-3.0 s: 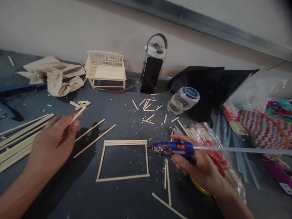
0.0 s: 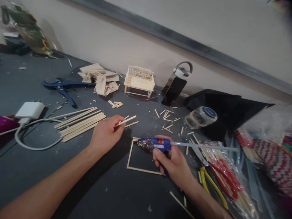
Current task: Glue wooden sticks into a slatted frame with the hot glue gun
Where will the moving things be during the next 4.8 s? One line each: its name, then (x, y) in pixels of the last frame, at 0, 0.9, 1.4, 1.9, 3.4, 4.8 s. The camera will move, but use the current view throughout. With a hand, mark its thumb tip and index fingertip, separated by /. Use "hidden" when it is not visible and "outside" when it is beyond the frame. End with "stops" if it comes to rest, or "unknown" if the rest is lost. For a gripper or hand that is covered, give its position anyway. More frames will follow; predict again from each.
blue hot glue gun: (156, 145) (159, 147) (195, 157) (232, 185) (225, 189) (225, 189)
wooden stick: (124, 122) (123, 121) (117, 113) (123, 113) (159, 151) (149, 146)
left hand: (124, 123)/(124, 124) (123, 123)/(124, 122) (112, 117)/(115, 118) (120, 118)/(123, 113) (146, 151)/(149, 150) (132, 140)/(132, 143)
right hand: (154, 148)/(156, 138) (156, 150)/(157, 139) (189, 162)/(186, 137) (220, 181)/(250, 164) (172, 155)/(167, 157) (167, 149)/(164, 151)

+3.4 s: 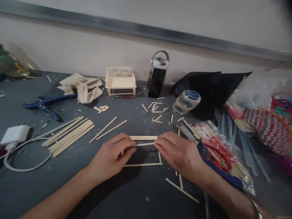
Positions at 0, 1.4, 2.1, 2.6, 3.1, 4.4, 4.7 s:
wooden stick: (145, 144) (137, 141) (141, 140) stops
left hand: (131, 147)/(136, 146) (121, 141)/(122, 143) (122, 141)/(121, 144) (123, 140)/(121, 144) (123, 140)/(121, 143) (123, 140)/(123, 144) (120, 140)/(121, 144)
right hand: (158, 145)/(156, 148) (156, 140)/(155, 143) (165, 143)/(163, 145) (160, 140)/(158, 139) (160, 139)/(158, 138) (162, 140)/(157, 142) (164, 142)/(158, 142)

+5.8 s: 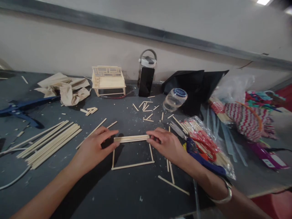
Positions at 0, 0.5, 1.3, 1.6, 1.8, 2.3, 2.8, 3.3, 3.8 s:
left hand: (118, 142)/(118, 132) (119, 141)/(121, 137) (119, 141)/(120, 135) (127, 143)/(128, 139) (134, 141)/(135, 138) (132, 139)/(135, 139) (133, 139)/(135, 140) (133, 139)/(134, 139) (128, 132)/(128, 130)
right hand: (149, 139)/(146, 135) (147, 138)/(145, 139) (146, 138)/(145, 141) (157, 132)/(153, 133) (155, 134)/(151, 137) (152, 135)/(149, 138) (152, 135)/(149, 138) (154, 134)/(151, 137) (170, 129)/(170, 134)

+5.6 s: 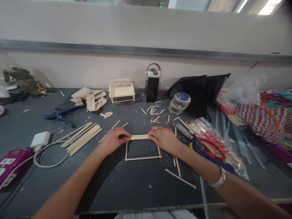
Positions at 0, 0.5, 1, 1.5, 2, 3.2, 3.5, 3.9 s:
rectangular wooden stick frame: (143, 147) (143, 147) (143, 147) (143, 147) (144, 149) (164, 173) (144, 159) (140, 153)
left hand: (130, 138)/(131, 138) (131, 138)/(130, 138) (131, 137)/(130, 133) (140, 140)/(141, 135) (140, 139)/(140, 138) (154, 167)/(155, 168) (144, 147)/(142, 142) (137, 137)/(137, 136)
right hand: (149, 136)/(149, 139) (149, 137)/(150, 140) (156, 135)/(153, 136) (161, 143)/(162, 147) (168, 160)/(168, 163) (184, 177)/(185, 158) (182, 171)/(179, 156) (179, 178)/(175, 167)

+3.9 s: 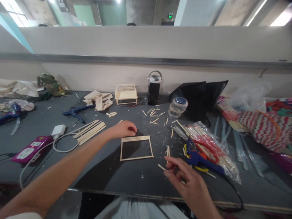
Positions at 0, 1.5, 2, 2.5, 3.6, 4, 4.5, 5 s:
blue hot glue gun: (198, 158) (198, 158) (198, 158) hidden (168, 143) (170, 142) (169, 142) (168, 141)
wooden stick: (117, 129) (117, 129) (117, 129) (119, 127) (118, 122) (116, 126) (119, 128) (120, 128)
left hand: (135, 134)/(136, 133) (118, 161)/(121, 162) (102, 133)/(103, 134) (122, 130)/(122, 130) (117, 131)/(119, 127) (119, 136)/(117, 138) (122, 139)/(118, 140) (122, 139)/(118, 140)

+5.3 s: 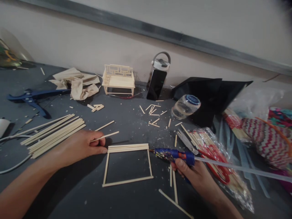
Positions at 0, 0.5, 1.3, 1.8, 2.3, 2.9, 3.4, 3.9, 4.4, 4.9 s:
blue hot glue gun: (176, 156) (175, 156) (175, 156) (176, 156) (175, 157) (183, 159) (200, 174) hidden (105, 184) (105, 181)
wooden stick: (104, 136) (104, 136) (104, 136) (104, 136) (104, 136) (103, 135) (101, 135) (96, 127) stops
left hand: (107, 149)/(100, 150) (107, 149)/(100, 149) (108, 149)/(100, 149) (107, 150)/(99, 149) (108, 149)/(100, 149) (107, 149)/(100, 148) (106, 147)/(101, 146) (105, 137)/(102, 139) stops
right hand: (175, 159)/(173, 167) (174, 159)/(174, 168) (174, 158)/(173, 168) (174, 158)/(175, 170) (174, 159)/(175, 170) (180, 159)/(176, 167) (194, 164)/(181, 167) (198, 195)/(167, 185) (123, 174)/(125, 175) (122, 170)/(124, 171)

